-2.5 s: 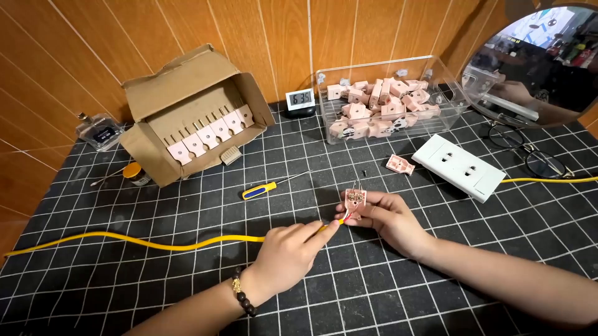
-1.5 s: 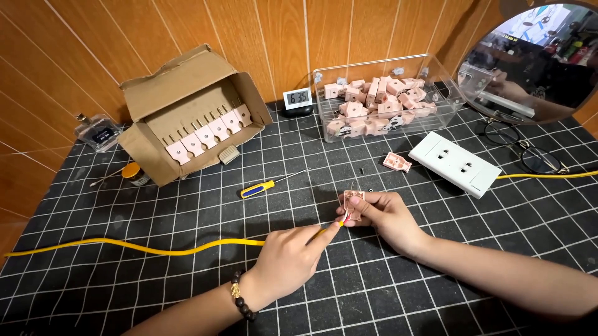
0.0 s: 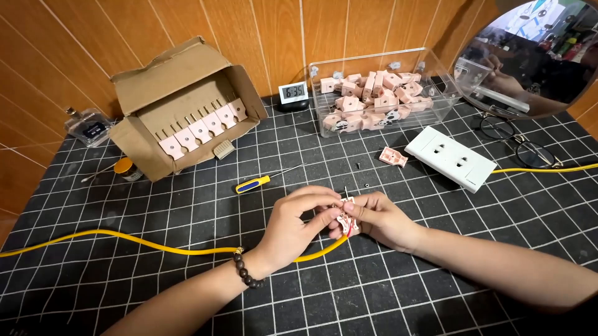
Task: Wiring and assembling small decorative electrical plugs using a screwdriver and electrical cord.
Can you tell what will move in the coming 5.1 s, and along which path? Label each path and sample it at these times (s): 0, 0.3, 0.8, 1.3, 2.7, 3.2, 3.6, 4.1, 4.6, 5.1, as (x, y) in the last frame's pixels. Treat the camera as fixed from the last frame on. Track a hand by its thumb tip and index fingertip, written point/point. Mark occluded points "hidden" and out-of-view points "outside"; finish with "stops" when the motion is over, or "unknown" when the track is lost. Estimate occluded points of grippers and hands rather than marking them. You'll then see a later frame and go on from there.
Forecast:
pink plug body with prongs: (348, 218) (345, 220) (341, 223) (344, 218) (344, 218) (351, 212) (350, 215) (347, 212) (351, 207) (341, 301)
pink plug cover: (393, 157) (393, 157) (393, 157) (393, 157) (315, 201) (341, 210) (342, 212) (341, 212) (347, 207) (341, 301)
yellow electrical cord: (173, 250) (174, 250) (175, 250) (241, 251) (170, 252) (176, 249) (179, 248) (179, 245) (173, 244) (179, 244)
left hand: (336, 208)/(343, 203) (333, 203)/(339, 202) (336, 205)/(340, 202) (354, 163)/(358, 164) (311, 216)/(315, 198) (342, 227)/(342, 203) (344, 231)/(343, 203) (339, 225)/(342, 204) (348, 232)/(350, 209) (376, 181)/(368, 150)
right hand: (341, 201)/(330, 217) (340, 206)/(328, 221) (331, 219)/(327, 229) (336, 213)/(330, 223) (339, 210)/(329, 215) (339, 206)/(334, 219) (340, 213)/(330, 221) (348, 215)/(329, 210) (337, 218)/(331, 213) (340, 296)/(323, 286)

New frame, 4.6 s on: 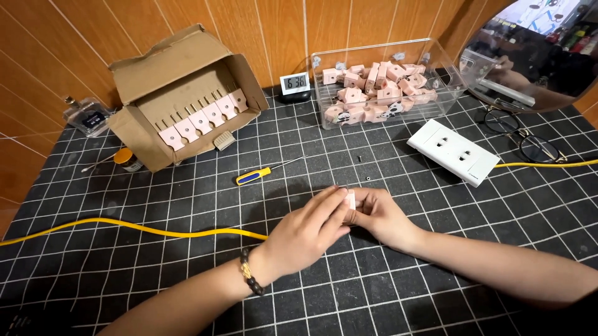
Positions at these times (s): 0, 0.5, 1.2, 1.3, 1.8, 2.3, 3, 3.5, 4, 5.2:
pink plug body with prongs: (351, 200) (340, 292) (340, 307) (340, 310) (352, 195) (345, 193) (341, 199) (330, 188) (318, 181) (335, 198)
pink plug cover: (348, 200) (340, 292) (340, 308) (340, 310) (352, 194) (345, 193) (341, 199) (328, 188) (317, 181) (333, 198)
small dark screw: (359, 159) hidden hidden hidden (333, 186) (343, 198) hidden hidden hidden hidden
left hand: (348, 224)/(350, 201) (377, 173)/(370, 143) (324, 207)/(331, 189) (325, 205)/(325, 198) (326, 188)/(330, 181) (338, 204)/(344, 199) (342, 207)/(329, 181) (332, 189)/(328, 175) (320, 177)/(319, 171) (338, 201)/(333, 184)
right hand: (337, 211)/(331, 206) (339, 287)/(322, 277) (336, 303)/(321, 293) (337, 304)/(320, 296) (342, 204)/(335, 189) (337, 209)/(335, 184) (336, 215)/(344, 165) (338, 217)/(345, 165) (335, 220)/(331, 207) (342, 198)/(342, 200)

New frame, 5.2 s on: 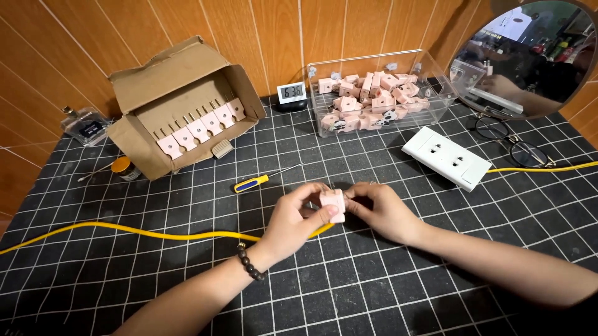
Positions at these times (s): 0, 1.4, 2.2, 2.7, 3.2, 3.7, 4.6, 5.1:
pink plug body with prongs: (334, 204) (349, 193) (346, 195) (346, 195) (343, 198) stops
pink plug cover: (332, 204) (349, 193) (346, 195) (346, 195) (342, 198) stops
yellow and blue screwdriver: (258, 181) (266, 177) (302, 192) (297, 212) (320, 221) (327, 221) (323, 226) (315, 213)
left hand: (337, 207)/(332, 190) (257, 191)/(269, 173) (309, 204)/(318, 192) (313, 204)/(304, 213) (302, 234)/(336, 207) (311, 235)/(318, 243) (311, 233)/(327, 225) (325, 220)/(303, 206)

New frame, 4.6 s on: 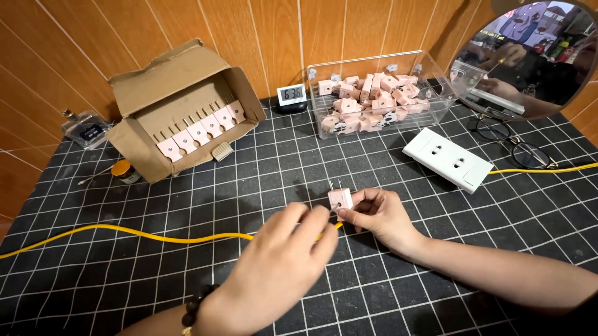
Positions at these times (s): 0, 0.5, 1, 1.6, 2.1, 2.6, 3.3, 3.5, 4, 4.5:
pink plug body with prongs: (340, 200) (340, 200) (341, 199) (339, 198) (343, 190) (342, 194) (343, 211) (328, 227) (324, 226) (325, 201)
pink plug cover: (339, 200) (339, 200) (340, 199) (337, 198) (341, 190) (342, 194) (342, 211) (328, 227) (324, 226) (325, 201)
yellow electrical cord: (173, 240) (172, 240) (170, 241) (171, 239) (167, 238) (172, 238) (171, 235) (165, 274) (158, 227) (160, 235)
yellow and blue screwdriver: (320, 230) (313, 216) (314, 213) (316, 209) (289, 187) (268, 186) stops
white power strip: (448, 161) (448, 161) (448, 161) (448, 161) (448, 161) (448, 161) (448, 161) (448, 161) (448, 161) (379, 195)
left hand: (309, 237)/(325, 228) (324, 224)/(301, 210) (305, 228)/(318, 220) (286, 235)/(309, 207) (284, 194)/(287, 183) (338, 233)/(344, 221) (342, 229)/(345, 194) (340, 237)/(343, 216) (322, 213)/(331, 224) (316, 202)/(319, 188)
right hand: (340, 214)/(343, 209) (339, 213)/(341, 209) (340, 210)/(343, 208) (338, 211)/(340, 207) (340, 198)/(343, 196) (350, 193)/(340, 183) (349, 202)/(341, 216) (341, 221)/(350, 246) (452, 184)/(473, 154) (398, 228)/(395, 188)

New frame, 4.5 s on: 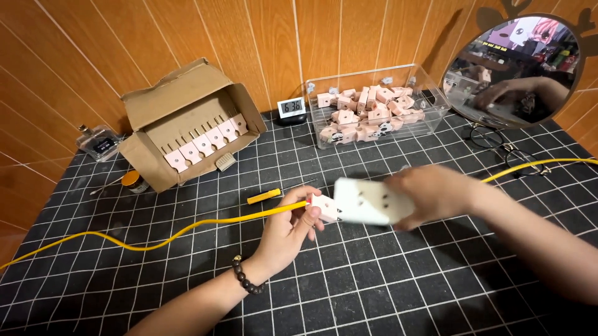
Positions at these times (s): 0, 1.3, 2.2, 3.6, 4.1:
pink plug body with prongs: (323, 207) (334, 232) stops
pink plug cover: (323, 207) (334, 234) stops
yellow electrical cord: (168, 241) (174, 258) stops
white power strip: (376, 202) (351, 233) stops
left hand: (315, 208)/(318, 195) (340, 267)/(330, 200) (339, 263)/(335, 212) (339, 265)/(334, 210) (339, 264)/(332, 207)
right hand: (396, 233)/(393, 195) (371, 264)/(361, 194) (371, 261)/(353, 211) (371, 262)/(354, 209) (371, 261)/(356, 206)

